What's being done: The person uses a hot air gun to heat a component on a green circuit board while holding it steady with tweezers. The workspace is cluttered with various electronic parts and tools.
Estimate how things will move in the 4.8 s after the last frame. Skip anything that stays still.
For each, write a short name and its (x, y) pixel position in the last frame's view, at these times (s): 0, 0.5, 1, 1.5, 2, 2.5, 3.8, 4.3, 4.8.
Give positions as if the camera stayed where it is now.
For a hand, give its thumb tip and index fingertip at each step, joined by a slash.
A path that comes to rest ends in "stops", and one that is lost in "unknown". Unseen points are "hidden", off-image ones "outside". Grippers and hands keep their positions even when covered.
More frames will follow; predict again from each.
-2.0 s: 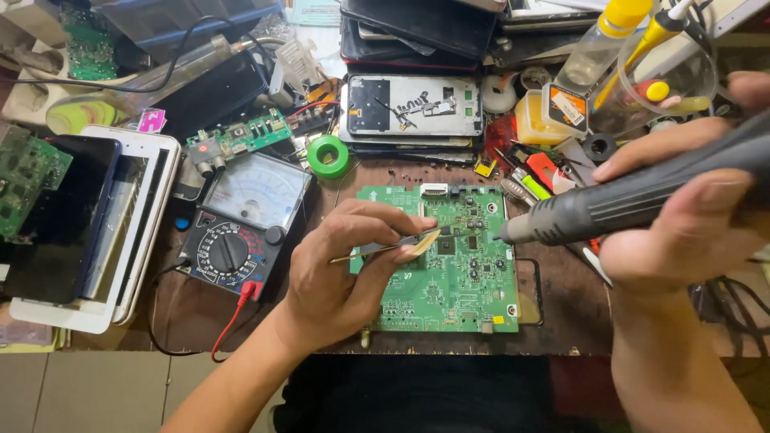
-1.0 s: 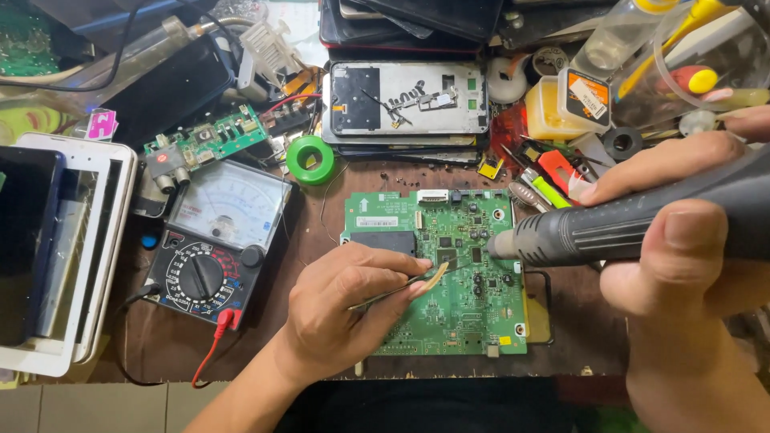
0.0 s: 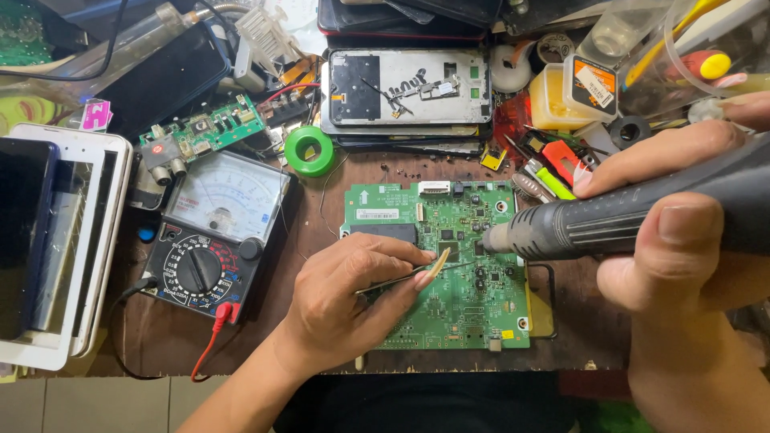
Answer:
black hot air gun: (638, 219) (634, 223) (633, 231) (638, 232) (639, 220) (632, 222) (641, 221) (645, 231) (652, 227)
right hand: (676, 190)/(585, 192) (644, 212)/(576, 201) (646, 221)/(578, 216) (659, 218)/(593, 214) (668, 196)/(588, 189) (622, 233)/(581, 198) (657, 198)/(586, 187) (644, 219)/(588, 230) (675, 207)/(599, 203)

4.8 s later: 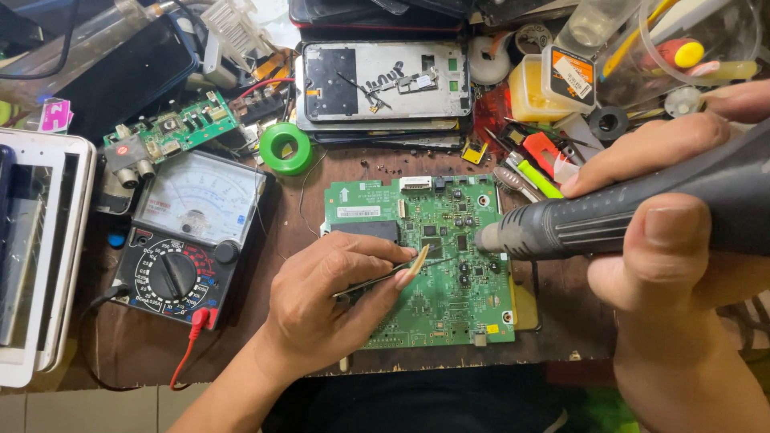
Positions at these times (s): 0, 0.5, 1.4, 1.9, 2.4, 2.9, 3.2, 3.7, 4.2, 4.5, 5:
black hot air gun: (628, 219) (609, 224) (610, 222) (609, 223) (612, 218) (609, 217) (619, 212) (648, 211) (644, 208) (639, 206) (633, 211)
left hand: (409, 275)/(386, 274) (407, 275)/(384, 274) (395, 268)/(374, 270) (400, 273)/(380, 271) (398, 275)/(380, 274) (399, 272)/(378, 273) stops
right hand: (649, 198)/(576, 195) (609, 236)/(561, 206) (628, 210)/(559, 199) (636, 215)/(567, 203) (631, 206)/(562, 207) (630, 200)/(558, 185) (622, 231)/(561, 211) (644, 205)/(583, 213) (646, 200)/(585, 204) (640, 199)/(582, 203) (644, 195)/(576, 202)

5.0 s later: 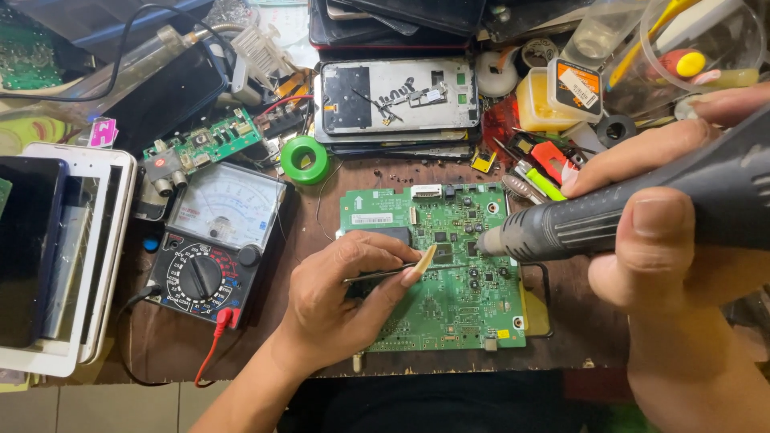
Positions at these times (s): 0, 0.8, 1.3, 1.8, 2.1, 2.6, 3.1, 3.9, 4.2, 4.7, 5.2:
black hot air gun: (630, 214) (622, 215) (654, 205) (655, 204) (644, 205) (642, 203) (637, 214) (640, 209) (632, 215) (634, 223) (638, 211)
right hand: (638, 198)/(577, 207) (638, 199)/(572, 192) (620, 185)/(603, 207) (625, 188)/(591, 204) (633, 183)/(633, 211) (636, 181)/(599, 212) (621, 207)/(574, 207) (637, 192)/(599, 217) (618, 204)/(572, 201) (625, 218)/(574, 212) (634, 195)/(596, 221)

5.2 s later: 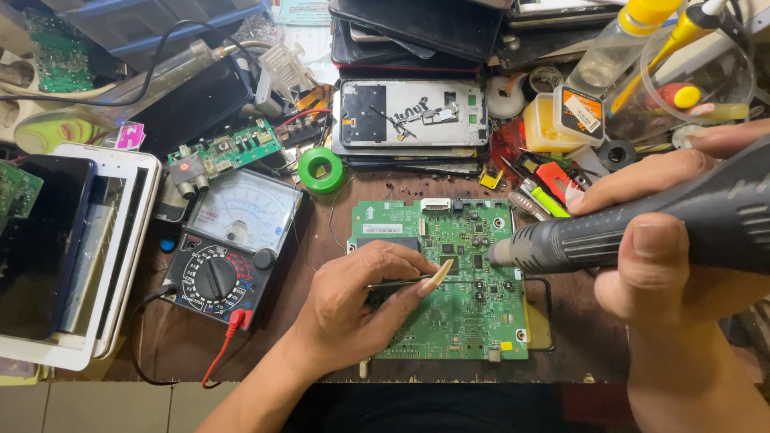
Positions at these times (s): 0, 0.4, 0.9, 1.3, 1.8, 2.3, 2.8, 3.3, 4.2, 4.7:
black hot air gun: (638, 230) (633, 234) (631, 236) (629, 238) (630, 244) (633, 234) (629, 234) (629, 237) (628, 234) (625, 246)
right hand: (635, 215)/(599, 238) (627, 224)/(578, 226) (629, 226)/(585, 236) (626, 223)/(585, 237) (622, 238)/(601, 246) (646, 226)/(583, 217) (635, 221)/(581, 219) (623, 231)/(574, 240) (632, 219)/(580, 222) (617, 240)/(579, 248)

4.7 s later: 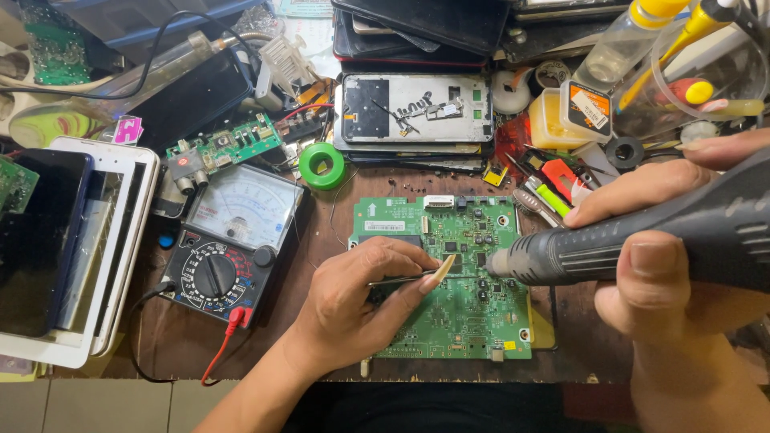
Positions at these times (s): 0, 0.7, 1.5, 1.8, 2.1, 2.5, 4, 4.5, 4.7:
black hot air gun: (635, 245) (636, 229) (633, 232) (633, 230) (632, 237) (635, 228) (635, 230) stops
right hand: (628, 240)/(587, 247) (645, 214)/(593, 221) (634, 219)/(583, 224) (644, 224)/(587, 214) (636, 229)/(583, 241) (661, 206)/(592, 226) (644, 213)/(581, 217) (646, 228)/(583, 218) (646, 223)/(586, 223)

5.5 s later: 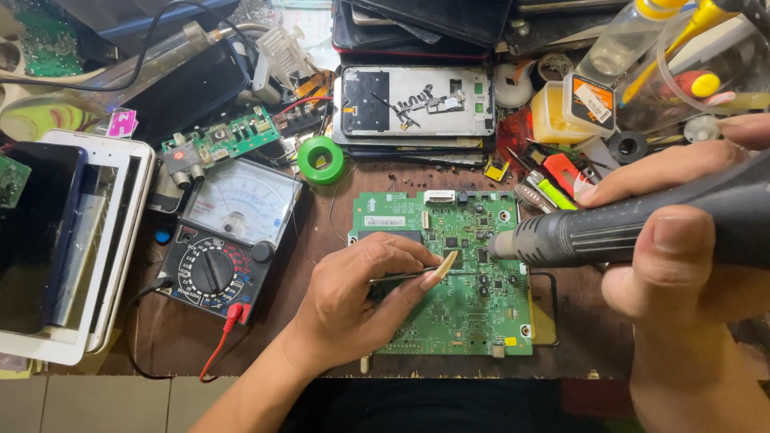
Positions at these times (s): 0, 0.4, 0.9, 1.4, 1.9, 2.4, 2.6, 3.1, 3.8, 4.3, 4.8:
black hot air gun: (640, 229) (640, 234) (638, 227) (646, 226) (678, 219) (676, 216) (672, 215) (670, 215) (659, 218) stops
thin metal tweezers: (422, 275) (421, 275) (420, 274) (418, 270) (424, 271) (420, 258) (422, 262) (427, 261) stops
left hand: (433, 278)/(418, 273) (432, 278)/(418, 273) (431, 277)/(418, 270) (428, 269)/(418, 262) (434, 268)/(422, 255) (430, 251)/(410, 242) (432, 253)/(419, 246) (436, 252)/(426, 243) stops
right hand: (654, 207)/(592, 237) (657, 219)/(591, 229) (668, 208)/(586, 200) (676, 212)/(618, 247) (689, 201)/(630, 239) (676, 193)/(615, 218) (679, 195)/(607, 215) (674, 200)/(617, 214) (667, 200)/(606, 219) (666, 203)/(608, 203) (665, 207)/(605, 218)

